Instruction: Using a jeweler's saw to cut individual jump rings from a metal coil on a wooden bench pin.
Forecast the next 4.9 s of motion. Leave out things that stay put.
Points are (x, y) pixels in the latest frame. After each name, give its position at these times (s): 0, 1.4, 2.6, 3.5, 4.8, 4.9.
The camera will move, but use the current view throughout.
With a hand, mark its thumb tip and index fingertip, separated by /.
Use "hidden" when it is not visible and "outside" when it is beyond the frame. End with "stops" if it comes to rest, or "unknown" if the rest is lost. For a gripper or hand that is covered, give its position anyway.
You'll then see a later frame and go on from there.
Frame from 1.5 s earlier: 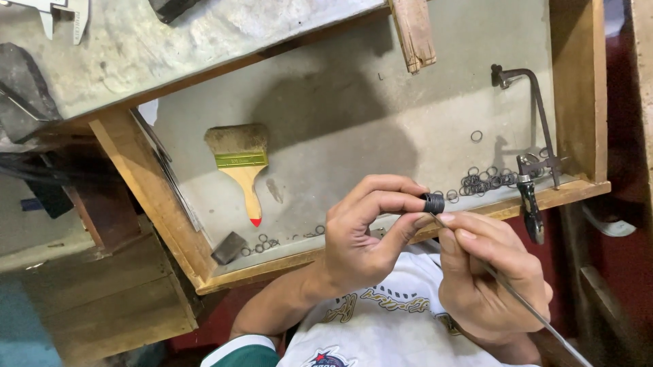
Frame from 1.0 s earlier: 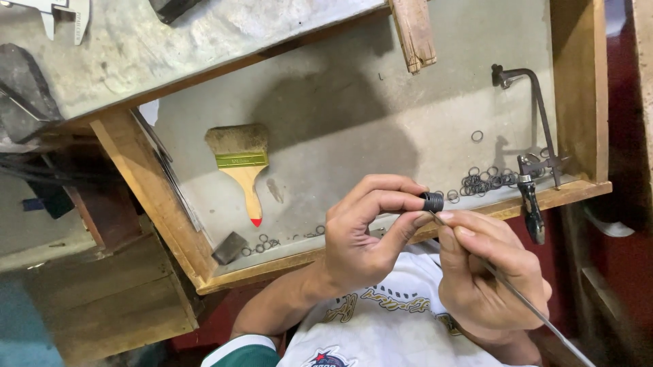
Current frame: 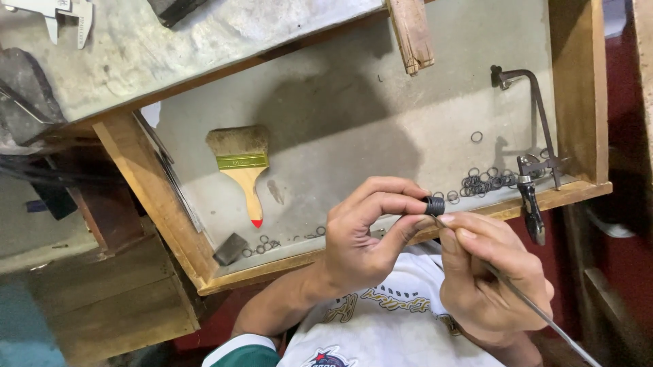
dark metal wire coil: (435, 206) (403, 195) (419, 250) (432, 226) (439, 179) (438, 173)
left hand: (422, 214)/(423, 209) (396, 201)/(393, 194) (402, 245)/(412, 242) (423, 229)/(429, 222) (422, 128)/(430, 122) (437, 155)/(448, 148)
right hand: (450, 236)/(469, 238) outside (404, 255)/(439, 247) (416, 236)/(447, 219) (442, 188)/(455, 177) (440, 179)/(451, 168)

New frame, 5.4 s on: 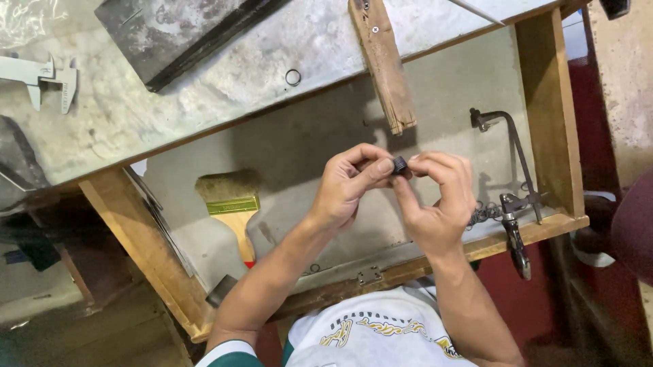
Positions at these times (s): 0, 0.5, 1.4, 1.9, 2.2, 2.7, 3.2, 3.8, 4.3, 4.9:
dark metal wire coil: (399, 165) (395, 146) (400, 140) stops
jeweler's saw: (521, 183) (521, 183) (521, 183) (521, 183) (521, 183) (523, 181) (504, 154) (444, 122) (403, 157) (406, 157)
left hand: (391, 162)/(395, 157) (390, 155)/(391, 141) (395, 143)/(396, 138) (395, 139)/(397, 133) (391, 146)/(393, 139) (392, 144)/(395, 138) (376, 139)/(392, 135) (390, 142)/(398, 130) (392, 141)/(395, 133) (391, 142)/(395, 135)
right hand: (393, 169)/(413, 162) (392, 145)/(404, 140) (396, 138)/(410, 134) (396, 135)/(411, 130) (396, 135)/(410, 131) (492, 221)/(516, 217) (463, 206)/(461, 183) (433, 167)/(426, 148) (413, 200)/(416, 174) (416, 214)/(425, 182)

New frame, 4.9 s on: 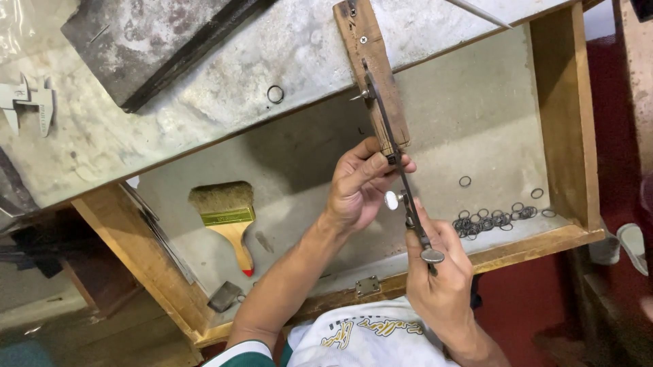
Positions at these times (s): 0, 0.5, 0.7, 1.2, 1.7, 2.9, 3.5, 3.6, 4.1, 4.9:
jeweler's saw: (401, 173) (400, 169) (399, 164) (406, 185) (414, 191) (420, 183) (406, 234) (404, 249) (413, 309) (378, 328)
dark metal jump ring: hidden hidden hidden hidden hidden hidden (399, 177) (398, 191) (399, 237) (397, 234)
left hand: (384, 160)/(389, 151) (384, 159)/(390, 151) (383, 157)/(390, 149) (382, 159)/(392, 148) (383, 156)/(389, 148) (381, 155)/(388, 150) (388, 185)/(388, 150) (388, 199)/(385, 161) (386, 242)/(388, 236) (390, 234)/(388, 240)
right hand: (410, 237)/(419, 206) (405, 232)/(416, 197) (403, 224)/(413, 190) (410, 240)/(417, 208) (407, 239)/(413, 204) (403, 227)/(410, 192) (407, 253)/(418, 233) (406, 259)/(416, 241) (413, 294)/(419, 265) (418, 276)/(407, 262)

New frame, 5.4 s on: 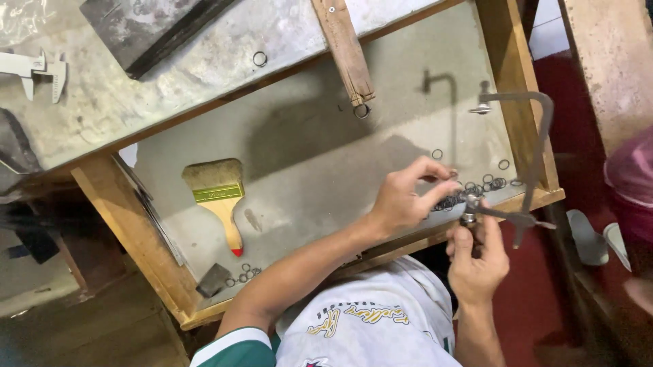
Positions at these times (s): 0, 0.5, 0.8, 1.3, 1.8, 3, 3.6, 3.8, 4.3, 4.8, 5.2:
dark metal wire coil: (361, 110) (361, 110) (361, 110) (365, 114) (385, 191) (397, 215) (395, 217) (394, 218) (384, 213) (355, 211) (357, 220)
jeweler's saw: (531, 173) (501, 166) (479, 164) stops
thin pointed metal file: outside outside outside outside outside hidden hidden hidden hidden hidden (419, 14)
dark metal jump ring: (260, 59) (260, 59) (261, 66) (326, 142) hidden hidden hidden hidden hidden hidden hidden
left hand: (457, 190)/(447, 176) (331, 117)/(320, 112) (262, 76)/(252, 68) (325, 148)/(319, 140) (377, 198)/(373, 191) (391, 225)/(389, 216) (386, 226)/(387, 220) (386, 226)/(385, 219) (374, 221)/(374, 213) (345, 216)/(345, 216) (350, 226)/(347, 223)
right hand: (463, 226)/(475, 205) (480, 215)/(492, 200) (462, 181)/(476, 181) (359, 123)/(373, 108) (398, 191)/(394, 166) (400, 223)/(411, 205) (400, 227)/(408, 209) (399, 226)/(407, 209) (390, 221)/(400, 205) (435, 2)/outside (438, 26)/(437, 20)

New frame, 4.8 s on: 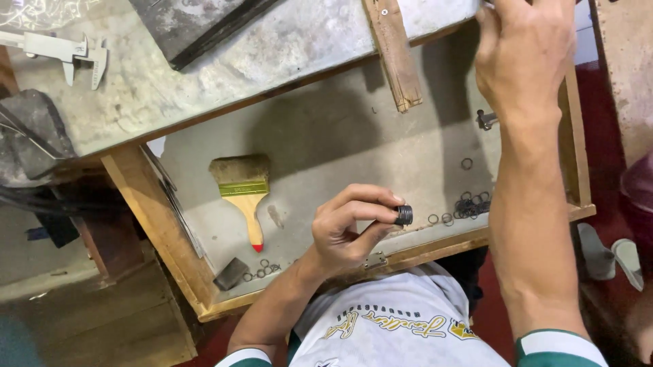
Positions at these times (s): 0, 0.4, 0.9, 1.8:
dark metal wire coil: (403, 215) (405, 224) (406, 228) (423, 246)
thin pointed metal file: hidden (478, 19) (541, 175) (475, 284)
left hand: (392, 219)/(392, 219) (396, 229)/(395, 227) (396, 232)/(396, 230) (416, 256)/(413, 246)
right hand: (492, 7)/outside (490, 32)/(490, 25) (458, 176)/(472, 171) (430, 245)/(433, 232)

